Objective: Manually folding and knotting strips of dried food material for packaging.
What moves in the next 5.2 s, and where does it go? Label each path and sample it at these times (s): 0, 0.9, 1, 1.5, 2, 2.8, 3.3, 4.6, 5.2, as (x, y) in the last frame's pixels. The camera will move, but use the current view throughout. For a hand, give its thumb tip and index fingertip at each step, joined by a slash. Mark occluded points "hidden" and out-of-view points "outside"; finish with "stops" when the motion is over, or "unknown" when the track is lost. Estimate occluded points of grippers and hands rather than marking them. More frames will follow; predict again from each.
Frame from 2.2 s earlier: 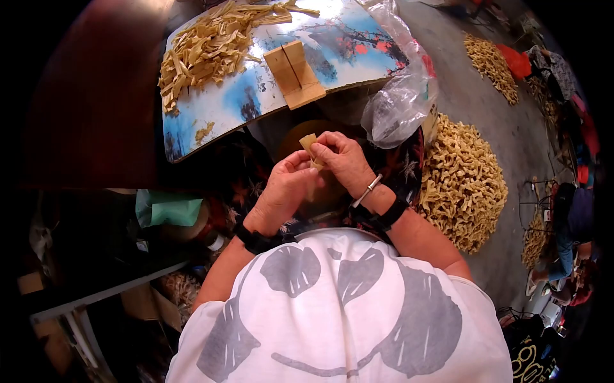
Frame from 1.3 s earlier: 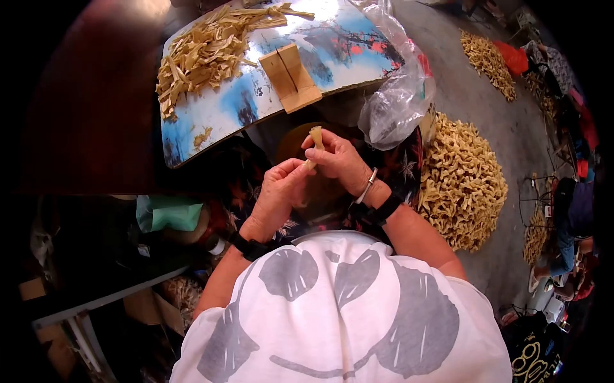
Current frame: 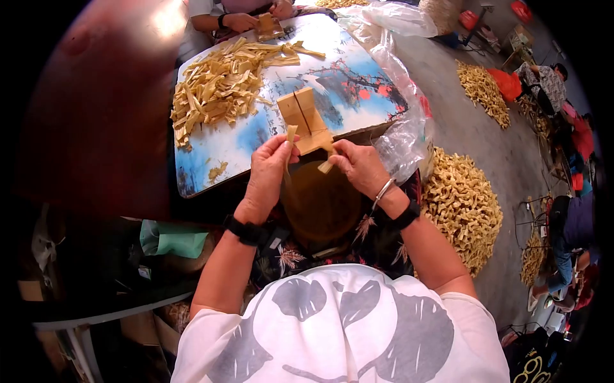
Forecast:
long yellow dried tofu skin strip: (291, 144) (319, 227) (321, 221) (332, 211) (328, 204) (322, 190) (322, 198) (318, 163) (284, 113)
left hand: (289, 141)/(299, 139) (328, 222)/(330, 217) (324, 214)/(326, 215) (327, 214)/(333, 198) (327, 206)/(332, 195) (316, 192)/(316, 186) (331, 211)/(334, 200) (309, 172)/(311, 174) (284, 111)/(287, 119)
right hand: (330, 156)/(335, 149) (323, 229)/(321, 221) (324, 227)/(324, 220) (335, 195)/(333, 200) (327, 199)/(323, 202) (337, 203)/(338, 206) (324, 190)/(322, 191) (321, 150)/(321, 159) (315, 108)/(320, 108)

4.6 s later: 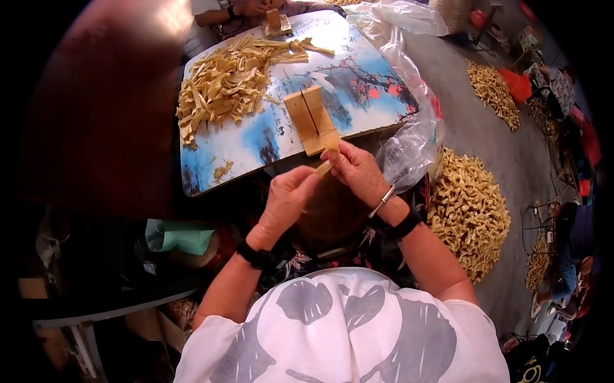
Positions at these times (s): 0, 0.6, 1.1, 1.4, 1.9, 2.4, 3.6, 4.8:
long yellow dried tofu skin strip: (325, 165) (291, 113) (330, 173) (326, 215) (332, 215) (322, 215) (326, 200) (315, 128)
left hand: (316, 174)/(318, 176) (291, 111)/(294, 118) (326, 181)/(327, 176) (321, 210)/(327, 213) (323, 214)/(329, 203) (316, 208)/(320, 196) (320, 203)/(326, 197) (301, 136)/(303, 139)
right hand: (329, 152)/(329, 160) (323, 108)/(328, 107) (324, 176)/(326, 170) (324, 218)/(325, 214) (333, 200)/(334, 199) (328, 211)/(321, 213) (329, 199)/(331, 195) (328, 115)/(327, 122)

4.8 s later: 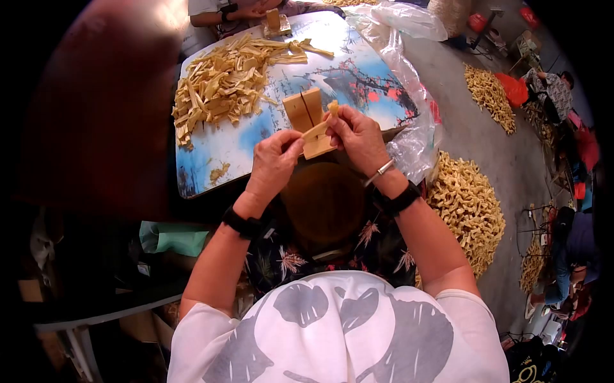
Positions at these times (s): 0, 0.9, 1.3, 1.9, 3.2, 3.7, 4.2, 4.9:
long yellow dried tofu skin strip: (315, 131) (321, 169) (318, 225) (330, 216) (326, 204) (318, 206) (333, 207) (328, 187)
left hand: (300, 139)/(302, 142) (320, 174)/(320, 169) (315, 206)/(324, 209) (319, 211)/(330, 199) (320, 207)/(325, 202) (317, 200)/(322, 196) (328, 216)/(331, 214) (320, 198)/(324, 198)
right hand: (328, 119)/(326, 125) (321, 177)/(323, 167) (324, 222)/(328, 222) (331, 201)/(330, 203) (338, 208)/(333, 209) (332, 217)/(339, 209) (335, 197)/(338, 195) (330, 182)/(328, 186)

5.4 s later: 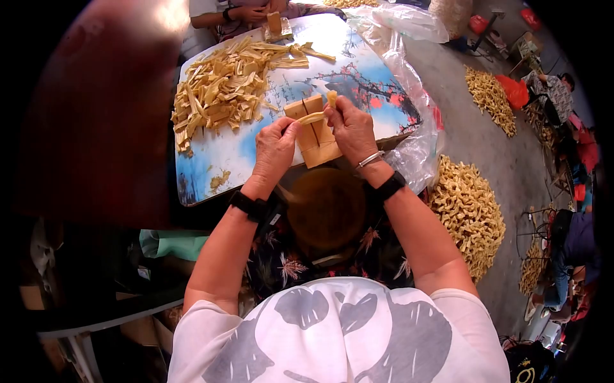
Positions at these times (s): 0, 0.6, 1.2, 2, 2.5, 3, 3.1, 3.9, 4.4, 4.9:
long yellow dried tofu skin strip: (311, 119) (301, 157) (328, 227) (331, 209) (328, 205) (316, 208) (313, 207) (332, 208) (320, 179) (309, 119)
left hand: (297, 124)/(297, 130) (299, 160)/(306, 157) (325, 225)/(330, 225) (325, 203)/(334, 196) (319, 208)/(322, 207) (315, 208)/(316, 198) (317, 209)/(317, 198) (322, 216)/(321, 218) (310, 186)/(311, 187) (300, 121)/(300, 126)
right hand: (326, 110)/(331, 111) (340, 166)/(342, 160) (325, 247)/(326, 241) (333, 202)/(327, 201) (332, 211)/(332, 205) (333, 217)/(337, 215) (329, 220)/(333, 214) (323, 220)/(323, 216) (327, 167)/(325, 169) (321, 114)/(327, 114)

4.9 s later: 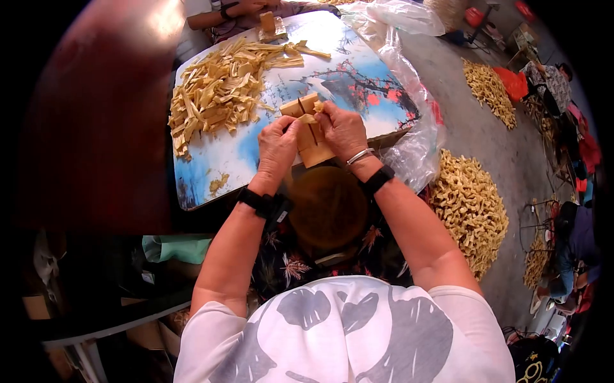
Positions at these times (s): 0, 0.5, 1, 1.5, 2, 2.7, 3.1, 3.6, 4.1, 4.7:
long yellow dried tofu skin strip: (306, 119) (318, 168) (319, 238) (331, 227) (328, 223) (326, 217) (348, 199) (351, 207) (351, 216) (348, 207)
left hand: (297, 121)/(297, 125) (310, 172)/(312, 167) (317, 215)/(327, 219) (320, 227)/(330, 212) (325, 230)/(329, 212) (317, 218)/(319, 216) (340, 206)/(343, 198) (352, 218)/(354, 213) (347, 227)/(347, 219) (336, 226)/(334, 219)
right hand: (318, 113)/(324, 113) (322, 180)/(329, 167) (322, 234)/(322, 230) (334, 212)/(336, 213) (330, 221)/(327, 218) (332, 221)/(334, 219) (362, 209)/(362, 208) (351, 215)/(345, 206) (356, 204)/(351, 208) (334, 213)/(338, 207)

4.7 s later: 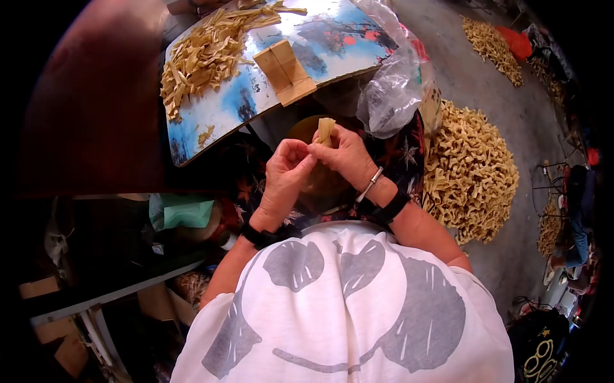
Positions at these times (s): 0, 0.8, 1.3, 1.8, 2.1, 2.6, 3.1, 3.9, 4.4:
long yellow dried tofu skin strip: (324, 136) (302, 129) (280, 63) (261, 71) (291, 100) (303, 159) (324, 162) (317, 150) (296, 134)
left hand: (312, 155)/(310, 149) (295, 139)/(301, 147) (267, 70)/(269, 75) (259, 72)/(267, 76) (287, 109)/(292, 104) (306, 158)/(309, 158) (317, 156)/(326, 143) (311, 152)/(308, 151) (295, 143)/(295, 133)
right hand: (310, 143)/(316, 139) (304, 117)/(306, 123) (291, 48)/(297, 55) (306, 65)/(312, 65) (301, 105)/(302, 101) (299, 177)/(298, 173) (321, 140)/(317, 148) (317, 146)/(314, 148) (310, 147)/(317, 149)

